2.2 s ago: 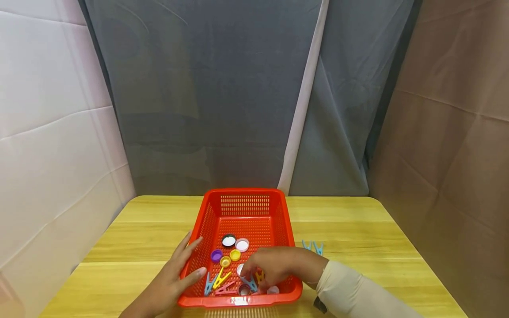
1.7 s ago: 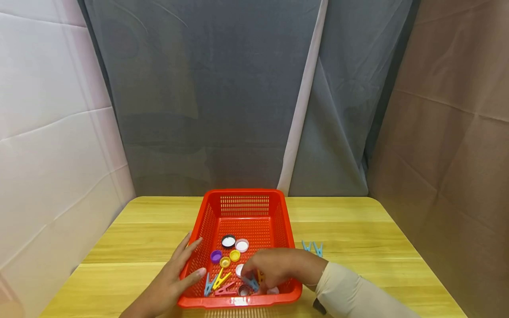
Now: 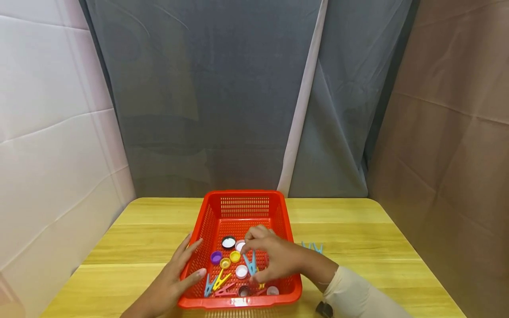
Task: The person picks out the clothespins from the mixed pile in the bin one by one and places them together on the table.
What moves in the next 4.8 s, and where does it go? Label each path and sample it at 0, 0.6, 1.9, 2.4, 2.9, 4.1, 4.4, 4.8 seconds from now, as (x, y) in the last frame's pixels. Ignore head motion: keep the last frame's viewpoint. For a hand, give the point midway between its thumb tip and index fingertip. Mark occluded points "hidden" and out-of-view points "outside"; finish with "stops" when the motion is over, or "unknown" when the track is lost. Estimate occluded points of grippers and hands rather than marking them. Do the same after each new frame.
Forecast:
light blue clothespin: (251, 265) (272, 251) (317, 238) (329, 244) (331, 249) stops
right hand: (237, 268) (255, 254) (300, 236) (313, 241) (314, 247) (314, 253) stops

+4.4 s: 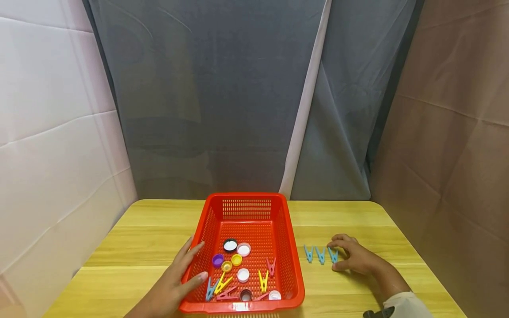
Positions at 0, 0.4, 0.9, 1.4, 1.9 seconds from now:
right hand: (317, 256) (317, 256) (318, 246) (301, 224) (271, 222)

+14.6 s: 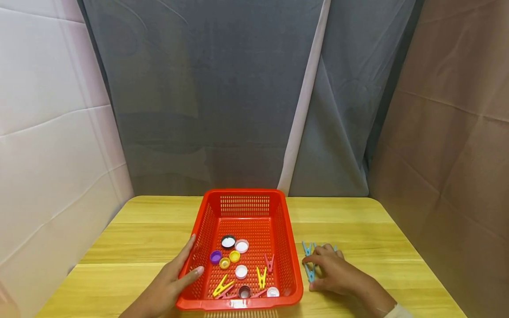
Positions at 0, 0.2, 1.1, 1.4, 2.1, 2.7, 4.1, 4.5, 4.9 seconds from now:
right hand: (292, 275) (293, 275) (293, 274) (292, 274) (295, 273) (296, 261) (244, 256) (246, 265) (247, 265)

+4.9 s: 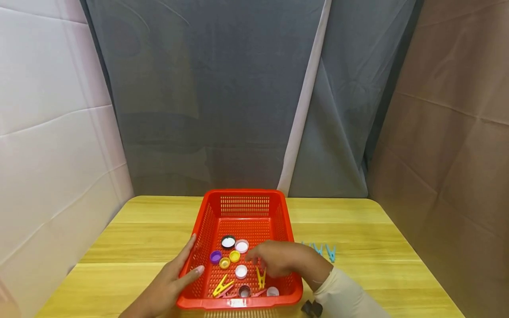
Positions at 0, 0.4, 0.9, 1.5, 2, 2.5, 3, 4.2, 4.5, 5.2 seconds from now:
yellow clothespin: (261, 278) (261, 278) (261, 278) (259, 276) (256, 265) (254, 260) (254, 256) (251, 256) (251, 256) (256, 254)
right hand: (247, 264) (248, 269) (246, 272) (245, 274) (238, 270) (237, 263) (239, 260) (235, 259) (234, 257) (238, 256)

